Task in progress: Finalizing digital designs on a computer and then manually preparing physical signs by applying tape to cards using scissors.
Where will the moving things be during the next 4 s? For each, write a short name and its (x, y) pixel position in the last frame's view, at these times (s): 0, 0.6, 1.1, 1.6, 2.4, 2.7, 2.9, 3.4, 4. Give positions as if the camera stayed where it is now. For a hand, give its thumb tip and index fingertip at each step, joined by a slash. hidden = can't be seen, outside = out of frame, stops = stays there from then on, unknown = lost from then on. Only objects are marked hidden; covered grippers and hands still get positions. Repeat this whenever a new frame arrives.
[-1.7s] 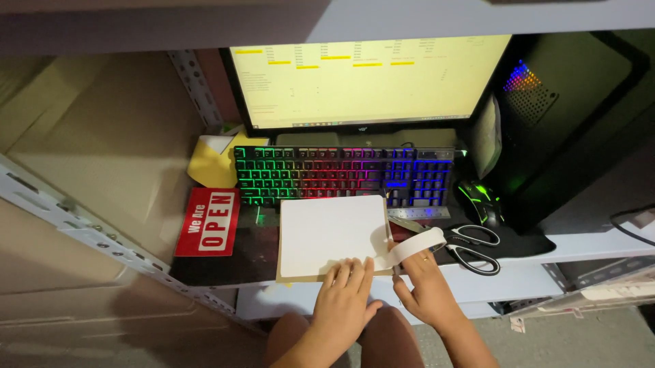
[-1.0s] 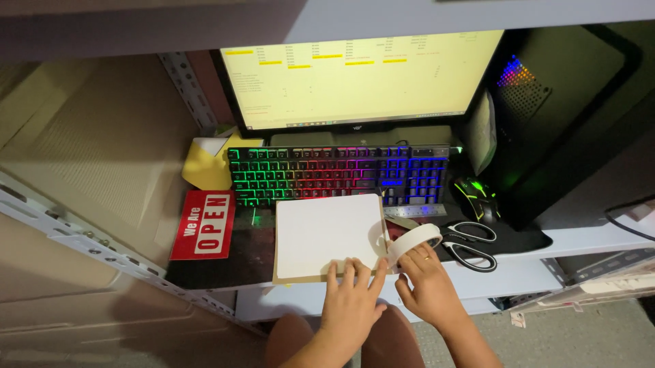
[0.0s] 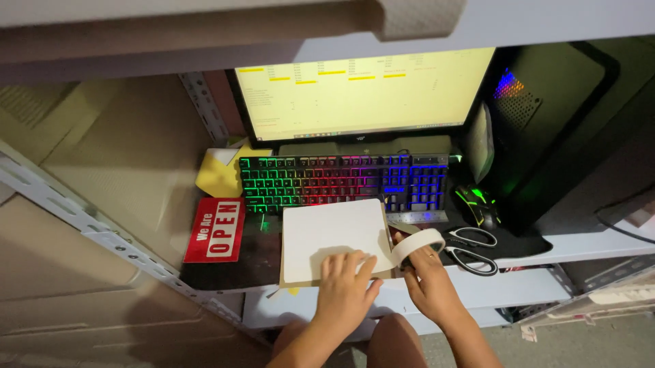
white tape roll: (418, 246) (403, 245) (410, 239) (411, 250) stops
white-backed red caution card: (336, 240) (314, 225) (315, 232) (319, 245) (316, 244) stops
black and white scissors: (447, 243) (447, 243) (447, 243) (447, 243) (478, 287) (405, 314) (392, 310) (384, 301) (400, 312)
left hand: (380, 280)/(374, 257) (360, 244)/(357, 242) (363, 249)/(365, 244) (370, 270)/(369, 265) (370, 261)/(365, 263) (363, 247)/(361, 249) (364, 246)/(362, 249) (364, 245)/(359, 253) (373, 261)/(378, 245)
right hand: (410, 275)/(395, 237) (388, 263)/(390, 259) (392, 257)/(397, 245) (429, 261)/(430, 246) (480, 330)/(488, 300) (411, 349)/(396, 325) (408, 343)/(384, 337) (393, 332)/(383, 324) (398, 343)/(416, 326)

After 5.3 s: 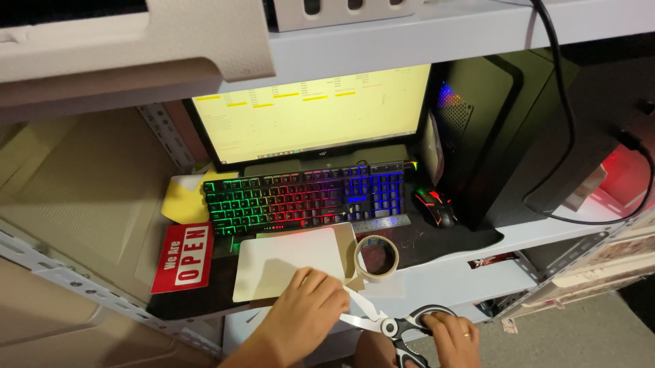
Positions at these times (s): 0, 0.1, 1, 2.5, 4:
black and white scissors: (390, 327) (389, 326) (361, 333) stops
left hand: (346, 307)/(346, 303) (341, 315)/(341, 311) (317, 343)/(312, 317) (321, 330)/(316, 314) (324, 332)/(313, 312)
right hand: (402, 357)/(423, 320) (400, 355)/(421, 319) (381, 360)/(398, 317) (378, 357)/(401, 322) (379, 359)/(402, 325)

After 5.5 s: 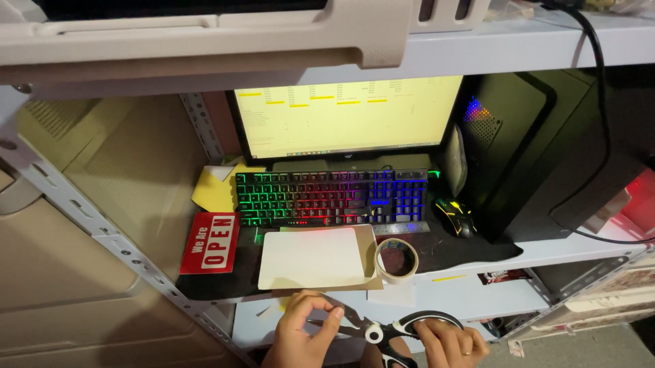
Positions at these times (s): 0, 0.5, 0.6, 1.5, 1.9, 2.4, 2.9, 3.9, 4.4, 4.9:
left hand: (338, 317)/(332, 318) (331, 309)/(330, 311) (331, 311)/(332, 312) (330, 311)/(329, 313) (328, 316)/(329, 317) (331, 318)/(332, 321) (333, 322)/(335, 322) (335, 322)/(337, 324) (334, 329)/(335, 330) (338, 325)/(339, 324)
right hand: (406, 340)/(415, 325) (384, 345)/(404, 324) (381, 345)/(402, 327) (394, 336)/(408, 324) (397, 337)/(410, 320) (401, 332)/(406, 324) (397, 332)/(407, 323) (401, 331)/(409, 324) (405, 338)/(405, 328) (397, 338)/(406, 325)

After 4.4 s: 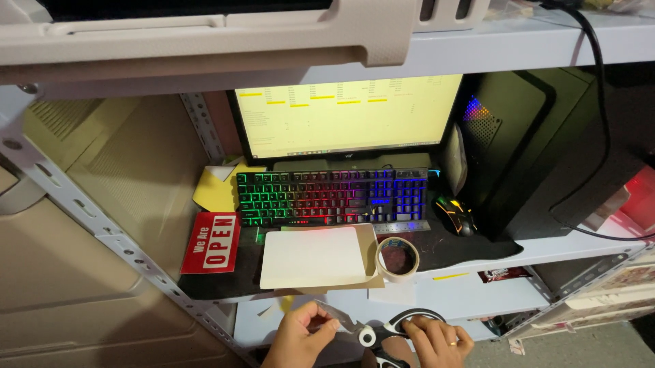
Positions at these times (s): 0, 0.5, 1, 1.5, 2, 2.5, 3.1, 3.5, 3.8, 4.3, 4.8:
black and white scissors: (367, 336) (370, 333) (365, 334) (367, 331) (365, 331) (365, 332) (365, 337) (369, 337) (372, 343) (370, 346) (371, 351)
left hand: (334, 327)/(335, 327) (338, 323)/(338, 322) (332, 322)/(332, 323) (332, 323)/(335, 322) (333, 323)/(335, 323) (334, 322)/(333, 324) (333, 329)/(336, 323) (328, 330)/(332, 330) (300, 311)/(306, 319) (336, 335)/(340, 326) (352, 334)/(345, 333)
right hand: (405, 336)/(404, 325) (397, 335)/(405, 322) (400, 331)/(403, 322) (384, 348)/(404, 321) (390, 340)/(403, 323) (386, 343)/(402, 322) (400, 340)/(402, 324) (405, 338)/(398, 322) (394, 340)/(387, 331) (392, 345)/(385, 336) (392, 344)/(386, 338)

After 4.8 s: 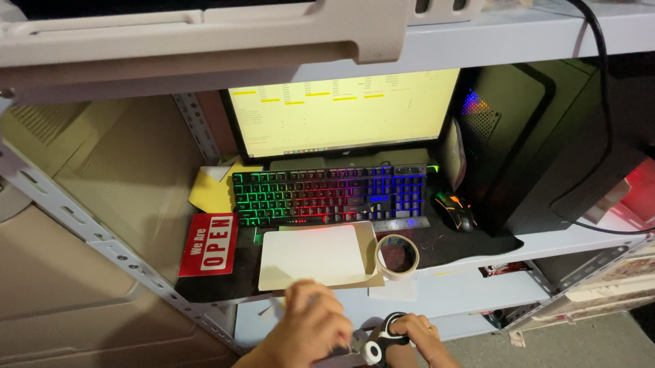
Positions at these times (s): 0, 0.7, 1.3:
black and white scissors: (372, 352) (377, 336) (398, 329)
left hand: (352, 337)/(344, 336) (282, 333)/(282, 330) (314, 321)/(315, 317)
right hand: (393, 344)/(387, 338) (408, 346)/(404, 319) (386, 329)/(391, 342)

